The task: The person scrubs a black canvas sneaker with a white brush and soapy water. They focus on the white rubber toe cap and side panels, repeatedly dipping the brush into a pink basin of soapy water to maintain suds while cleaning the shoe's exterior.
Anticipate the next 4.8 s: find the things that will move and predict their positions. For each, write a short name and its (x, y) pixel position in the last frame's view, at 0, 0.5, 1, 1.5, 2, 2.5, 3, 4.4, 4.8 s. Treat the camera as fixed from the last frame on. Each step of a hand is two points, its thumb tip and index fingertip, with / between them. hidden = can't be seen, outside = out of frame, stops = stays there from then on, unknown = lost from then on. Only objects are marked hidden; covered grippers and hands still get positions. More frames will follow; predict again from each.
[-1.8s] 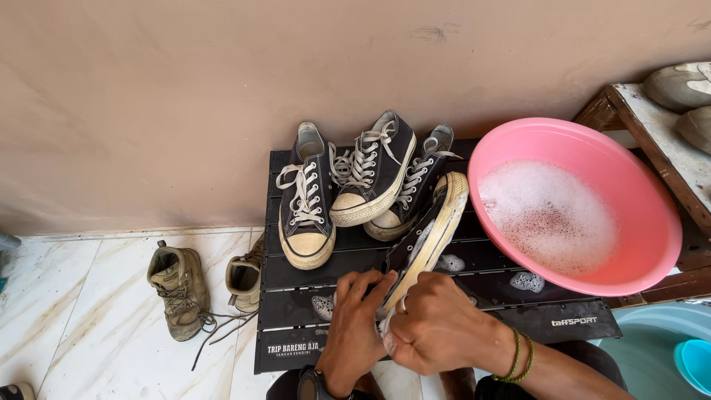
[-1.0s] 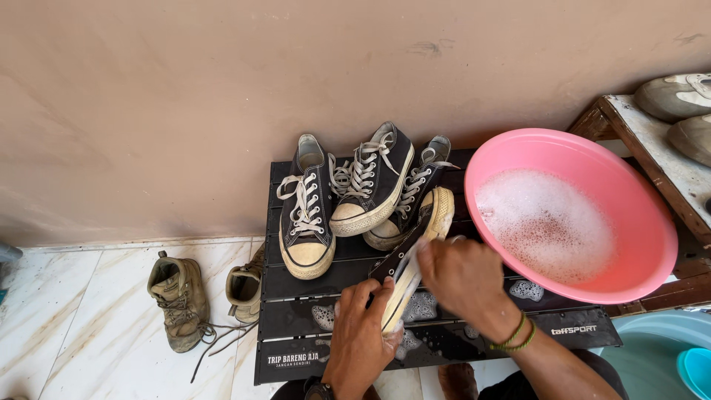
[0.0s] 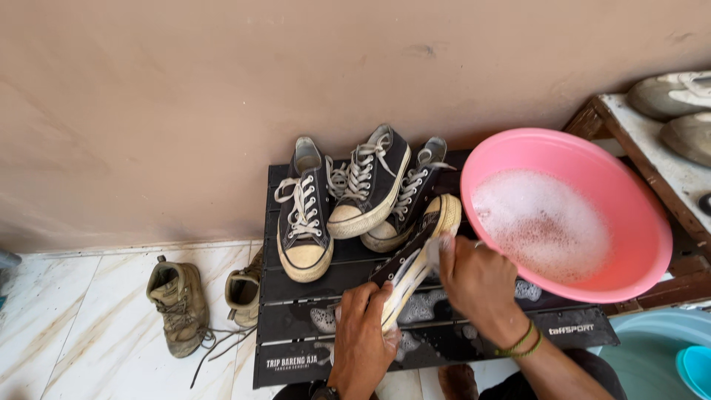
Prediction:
black canvas sneaker without laces: (408, 268) (407, 266) (408, 264) (394, 276) (394, 275) (399, 271) (399, 275) (361, 288) (360, 290)
white scrub brush: (438, 253) (423, 266) (406, 289) (424, 259) (422, 265) (406, 286) (432, 258) (443, 258) (429, 276)
left hand: (395, 332)/(389, 286) (393, 330)/(390, 286) (392, 333)/(389, 288) (370, 331)/(365, 299) (392, 309)/(379, 279) (388, 320)/(390, 276) (395, 307)/(394, 281) (380, 324)/(390, 268) (388, 313)/(399, 268)
right hand: (445, 240)/(456, 272) (422, 255)/(443, 284) (405, 276)/(426, 307) (428, 246)/(450, 277) (425, 255)/(442, 281) (411, 276)/(426, 295) (440, 249)/(452, 277) (452, 240)/(470, 274) (423, 268)/(454, 291)

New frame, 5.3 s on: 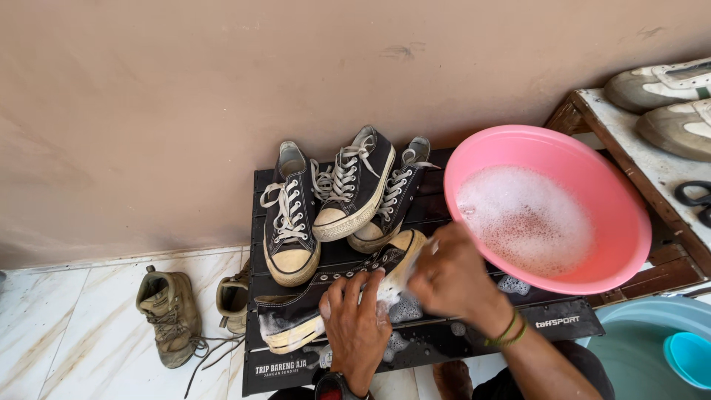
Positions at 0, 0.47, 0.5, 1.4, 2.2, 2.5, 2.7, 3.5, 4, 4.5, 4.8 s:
white scrub brush: (421, 264) (407, 286) (410, 278) (427, 260) (431, 255) (427, 261) (409, 290) (405, 290) (404, 293) (414, 281) (408, 289)
left hand: (381, 308)/(380, 272) (383, 316)/(385, 281) (383, 317)/(384, 282) (391, 318)/(392, 284) (388, 318)/(389, 283) (386, 319)/(389, 286) (385, 317)/(388, 282) (387, 317)/(389, 283) (386, 325)/(390, 285) (391, 319)/(392, 286) (389, 315)/(392, 287)
right hand: (414, 265)/(438, 286) (411, 289)/(429, 302) (409, 293)/(427, 305) (435, 244)/(452, 270) (445, 241)/(459, 267) (438, 247)/(449, 267) (419, 289)/(436, 306) (419, 290)/(434, 305) (408, 294)/(430, 310) (423, 267)/(439, 288) (417, 287)/(437, 304)

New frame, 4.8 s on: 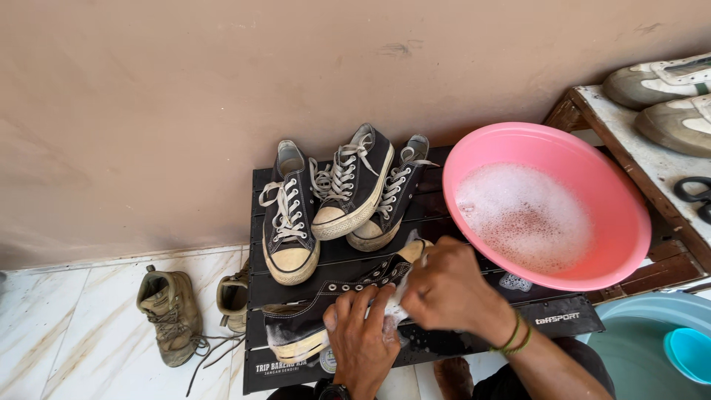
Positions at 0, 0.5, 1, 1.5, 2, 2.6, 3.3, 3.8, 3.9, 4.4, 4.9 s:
white scrub brush: (407, 288) (442, 258) (432, 270) (434, 248) (426, 279) (422, 285) (406, 301) (442, 260) (432, 275) (431, 277) (436, 263)
right hand: (416, 285)/(436, 302) (445, 243)/(467, 254) (436, 245)/(447, 273) (405, 258)/(437, 237) (410, 308)/(412, 253) (406, 316)/(409, 271) (396, 326)/(399, 274) (422, 281)/(437, 236) (416, 304)/(426, 256) (416, 308)/(421, 257) (420, 286)/(431, 242)

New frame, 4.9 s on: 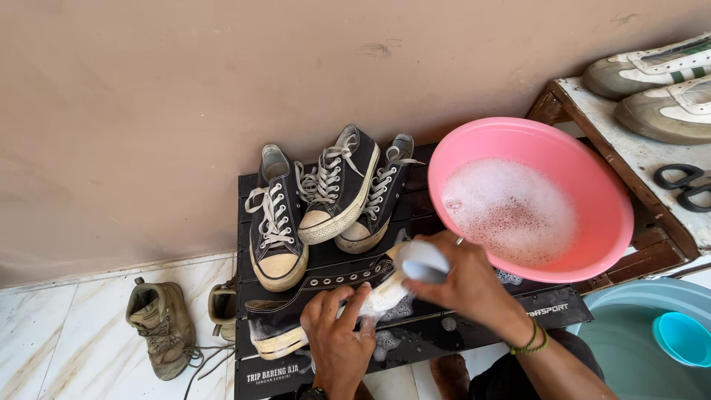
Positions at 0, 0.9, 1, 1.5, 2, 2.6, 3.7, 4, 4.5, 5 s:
white scrub brush: (422, 262) (410, 282) (390, 311) (419, 257) (389, 303) (386, 298) (401, 278) (402, 281) (416, 270) (431, 245)
left hand: (367, 319)/(367, 286) (370, 310)/(365, 283) (366, 301)/(364, 284) (374, 300)/(364, 285) (371, 304)/(352, 288) (371, 299)/(352, 289) (373, 298)/(358, 286) (371, 302)/(362, 278) (377, 300)/(366, 285) (376, 313)/(365, 287)
right hand: (406, 286)/(417, 241) (395, 308)/(404, 258) (379, 334)/(382, 286) (400, 275)/(418, 232) (378, 329)/(378, 278) (377, 321)/(379, 278) (387, 298)/(392, 256) (387, 309)/(392, 261) (399, 294)/(409, 246) (414, 263)/(433, 224)

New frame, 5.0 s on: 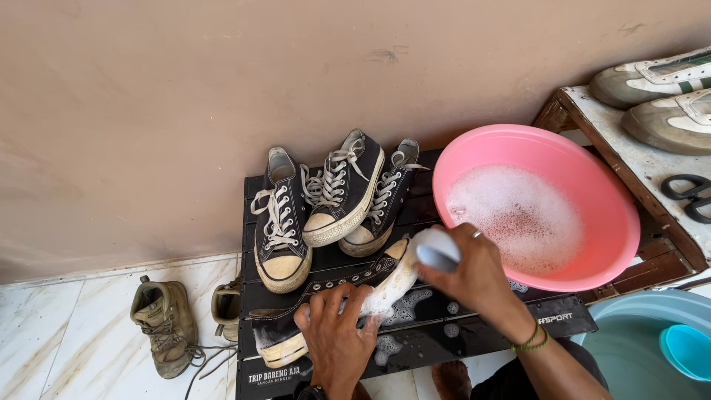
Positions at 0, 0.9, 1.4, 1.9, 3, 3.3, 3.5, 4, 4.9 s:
black canvas sneaker without laces: (339, 302) (336, 300) (338, 300) (338, 301) (340, 297) (339, 297) (339, 298) (347, 289) (349, 289)
white scrub brush: (435, 250) (414, 282) (409, 289) (431, 252) (418, 281) (409, 291) (429, 261) (401, 281) (412, 270)
left hand: (379, 317)/(369, 291) (369, 325)/(368, 291) (369, 322)/(368, 289) (369, 314)/(364, 283) (371, 318)/(372, 281) (371, 316)/(368, 282) (357, 319)/(359, 275) (368, 306)/(364, 270) (370, 305)/(366, 270)
right hand: (417, 268)/(438, 229) (398, 305)/(405, 260) (396, 314)/(401, 269) (412, 273)/(433, 232) (402, 302)/(416, 258) (395, 312)/(405, 264) (410, 277)/(435, 235) (384, 302)/(402, 253) (396, 295)/(405, 248)

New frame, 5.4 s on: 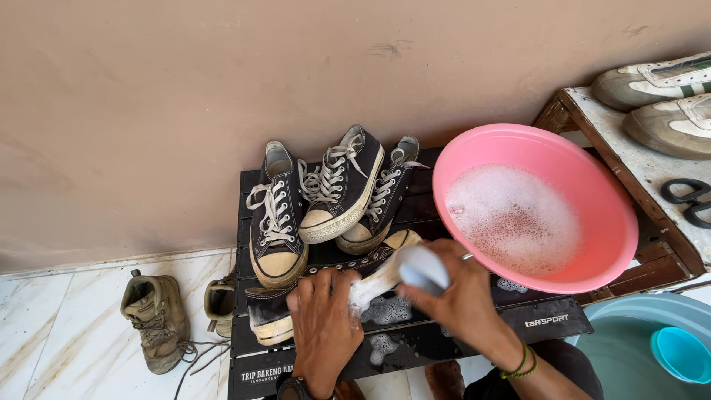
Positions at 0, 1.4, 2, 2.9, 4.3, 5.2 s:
white scrub brush: (421, 270) (416, 282) (432, 262) (421, 271) (409, 277) (422, 266)
left hand: (349, 315)/(355, 280) (358, 317)/(369, 274) (357, 316)/(368, 274) (355, 318)/(364, 272) (358, 321)/(370, 275) (356, 321)/(370, 277)
right hand: (399, 293)/(416, 249) (397, 305)/(410, 257) (410, 281)/(432, 236) (402, 292)/(418, 252) (396, 292)/(386, 274) (406, 276)/(432, 295)

